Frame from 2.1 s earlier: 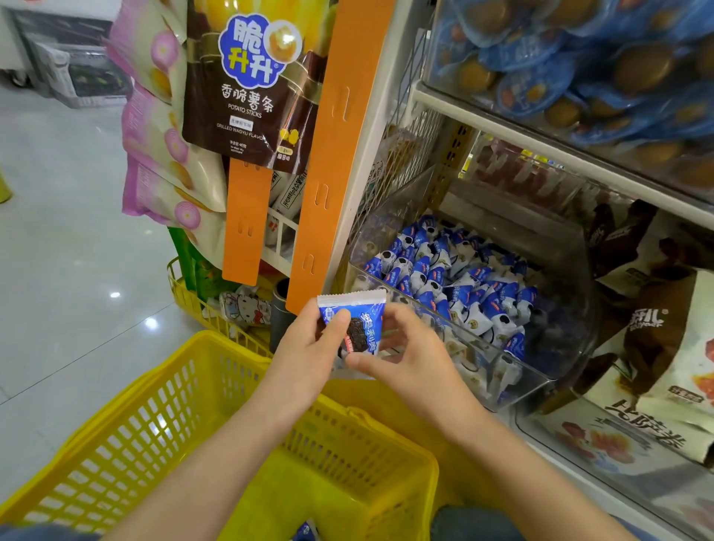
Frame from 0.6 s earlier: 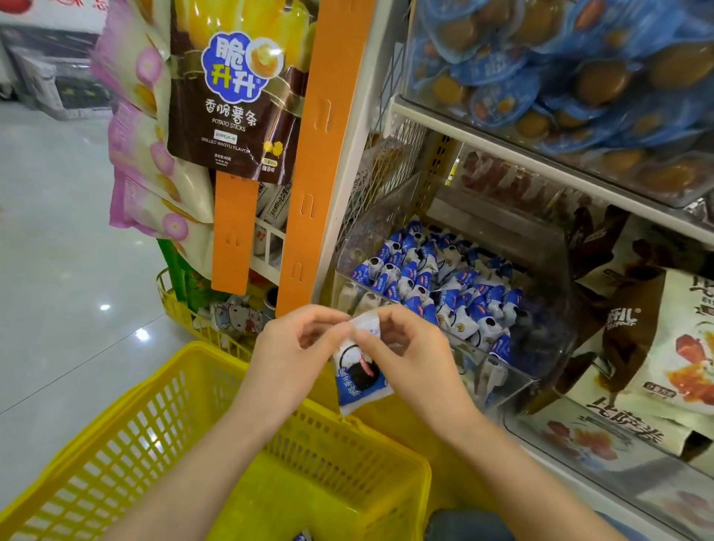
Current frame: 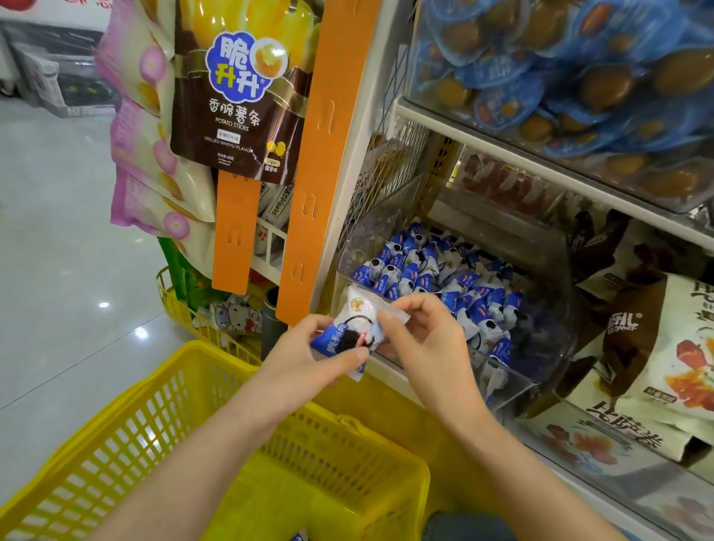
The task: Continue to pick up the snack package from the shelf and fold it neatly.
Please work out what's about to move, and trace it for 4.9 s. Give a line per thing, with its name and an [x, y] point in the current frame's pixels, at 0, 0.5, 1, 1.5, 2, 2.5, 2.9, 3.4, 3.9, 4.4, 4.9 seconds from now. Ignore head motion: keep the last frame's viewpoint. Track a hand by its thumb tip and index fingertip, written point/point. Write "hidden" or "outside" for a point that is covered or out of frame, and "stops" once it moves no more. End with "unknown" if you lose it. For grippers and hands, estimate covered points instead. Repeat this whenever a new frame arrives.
blue and white cookie packet: [354, 331] [352, 320] [357, 296] [353, 281] [354, 283] [335, 292] [357, 309] [459, 231] [455, 267] hidden hidden
blue and white cookie packet: hidden hidden hidden hidden hidden [392, 287] [354, 375] [369, 329] [358, 316] [347, 306] [351, 313]
left hand: [367, 342]/[354, 323] [340, 307]/[346, 291] [352, 299]/[359, 288] [349, 278]/[355, 276] [347, 276]/[355, 275] [314, 279]/[345, 278] [328, 300]/[334, 331] [379, 317]/[361, 282] [365, 302]/[347, 272] [354, 293]/[334, 271] [355, 295]/[342, 275]
right hand: [378, 312]/[384, 309] [342, 352]/[342, 327] [356, 325]/[351, 305] [460, 260]/[467, 279] [463, 266]/[462, 274] [414, 259]/[409, 262] [374, 276]/[369, 315] [457, 226]/[465, 234] [449, 269]/[463, 282] [434, 262]/[448, 282] [424, 218]/[407, 232]

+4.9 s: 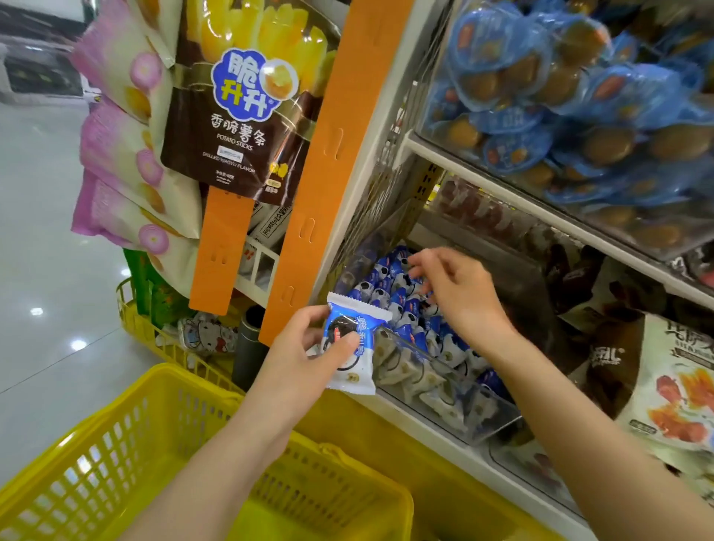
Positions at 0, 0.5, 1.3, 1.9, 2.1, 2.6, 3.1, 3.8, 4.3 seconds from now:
blue and white cookie packet: [351, 344] [376, 356] [362, 375] [351, 358] [354, 386] [350, 401] [372, 352] [343, 352] [348, 367]
left hand: [357, 325]/[343, 304] [371, 342]/[375, 334] [369, 361]/[354, 339] [326, 321]/[346, 319] [345, 342]/[367, 348] [353, 352]/[363, 369] [322, 335]/[347, 371] [335, 342]/[355, 335] [341, 355]/[356, 328]
right hand: [422, 247]/[405, 261] [403, 328]/[395, 335] [383, 343]/[378, 349] [352, 384]/[364, 335] [352, 372]/[357, 339] [357, 361]/[364, 370] [383, 341]/[384, 341] [368, 347]/[370, 332] [358, 355]/[363, 331]

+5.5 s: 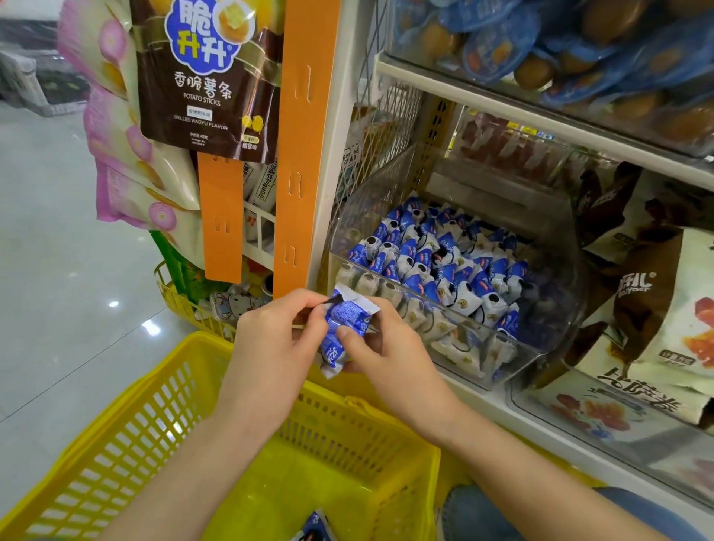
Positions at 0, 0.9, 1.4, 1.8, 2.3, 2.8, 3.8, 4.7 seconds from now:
blue and white cookie packet: [345, 328] [350, 318] [357, 292] [378, 269] [371, 261] [370, 253] [383, 275] [479, 244]
blue and white cookie packet: hidden hidden hidden hidden hidden [470, 217] [380, 344] [350, 273]
left hand: [322, 305]/[337, 301] [332, 290]/[357, 307] [366, 295]/[369, 275] [390, 272]/[385, 257] [381, 261]/[377, 247] [377, 251]/[380, 238] [375, 271]/[377, 270] [366, 264]/[347, 252]
right hand: [334, 326]/[337, 302] [363, 302]/[354, 296] [435, 234]/[424, 232] [489, 249]/[492, 263] [462, 251]/[478, 257] [479, 197]/[481, 196] [381, 259]/[379, 275] [476, 245]/[492, 246]

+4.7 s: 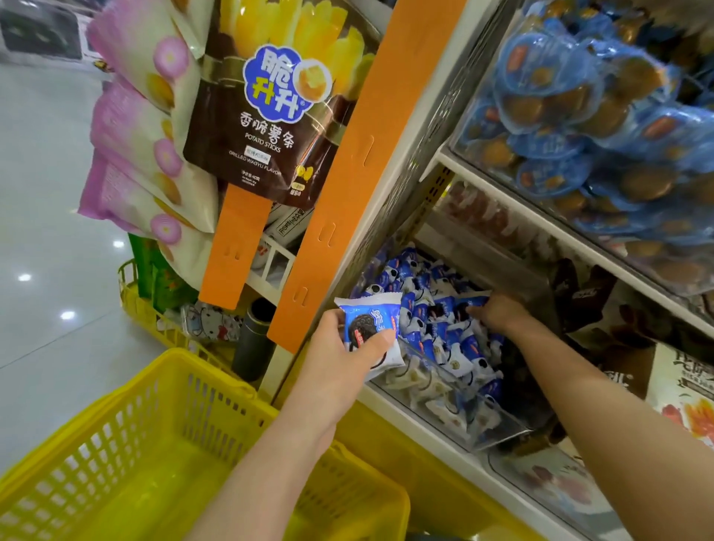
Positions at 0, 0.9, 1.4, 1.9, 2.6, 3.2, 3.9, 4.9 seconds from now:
blue and white cookie packet: [371, 331] [372, 333] [382, 366] [386, 413] [413, 348] [361, 391] [377, 440] [377, 394]
left hand: [391, 327]/[369, 309] [391, 328]/[369, 308] [390, 344]/[387, 339] [400, 368]/[397, 375] [385, 368]/[382, 358] [338, 344]/[351, 360] [368, 372]/[375, 403] [367, 372]/[374, 349]
right hand: [466, 307]/[479, 309] [442, 296]/[459, 306] [449, 286]/[431, 287] [401, 371]/[399, 379] [442, 351]/[445, 355] [357, 410]/[375, 357] [377, 385]/[380, 397] [391, 379]/[383, 367]

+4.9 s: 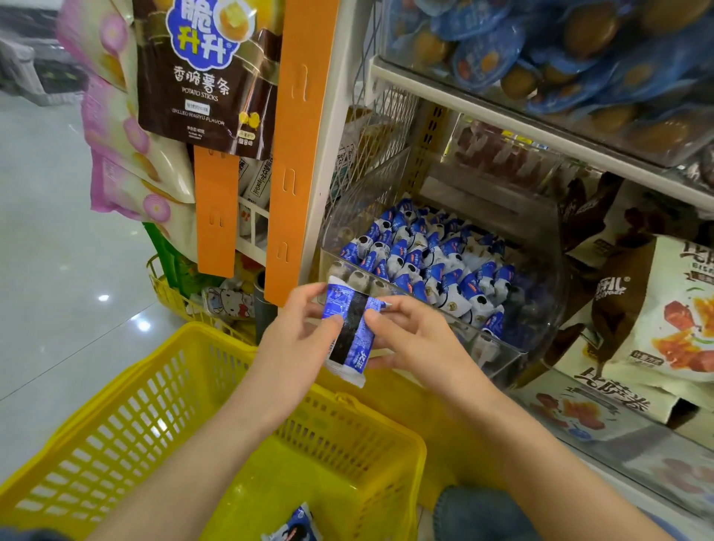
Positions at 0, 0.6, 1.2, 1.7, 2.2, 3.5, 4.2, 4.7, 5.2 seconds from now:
blue and white cookie packet: [351, 329] [356, 334] [348, 325] [348, 311] [374, 258] [354, 267] [387, 243] [475, 212] hidden
blue and white cookie packet: hidden hidden hidden hidden hidden [452, 222] [365, 299] [340, 269] [337, 256]
left hand: [339, 309]/[343, 285] [352, 332]/[356, 310] [326, 306]/[341, 294] [362, 297]/[372, 278] [386, 279]/[378, 246] [387, 263]/[378, 253] [391, 313]/[387, 266] [354, 251]/[361, 233] [351, 241]/[356, 228]
right hand: [362, 313]/[360, 305] [356, 325]/[372, 323] [333, 332]/[346, 300] [361, 316]/[354, 269] [433, 223]/[421, 221] [461, 194]/[461, 177] [405, 257]/[384, 291] [480, 200]/[489, 220] [470, 246]/[486, 255]

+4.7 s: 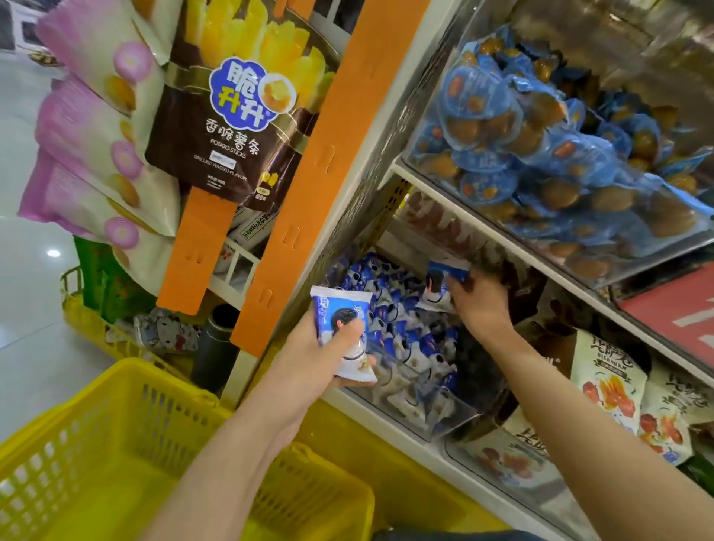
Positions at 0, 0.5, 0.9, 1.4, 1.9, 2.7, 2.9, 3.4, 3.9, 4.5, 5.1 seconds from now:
blue and white cookie packet: [344, 332] [342, 319] [348, 323] [339, 368] [321, 418] [334, 394] [340, 416] [329, 418] [343, 367] [344, 359] [348, 373]
left hand: [363, 320]/[363, 299] [359, 309]/[360, 295] [367, 312]/[365, 297] [358, 366]/[354, 340] [327, 365]/[329, 385] [336, 373]/[349, 367] [342, 369]/[355, 371] [337, 369]/[347, 386] [311, 353]/[333, 376] [324, 354]/[336, 338] [355, 375]/[357, 350]
right hand: [447, 274]/[456, 294] [427, 306]/[437, 314] [420, 297]/[423, 323] [351, 339]/[345, 352] [328, 381]/[329, 387] [336, 394]/[345, 361] [338, 388]/[342, 376] [337, 384]/[339, 389] [362, 368]/[363, 369] [368, 355]/[354, 345] [344, 370]/[347, 365]

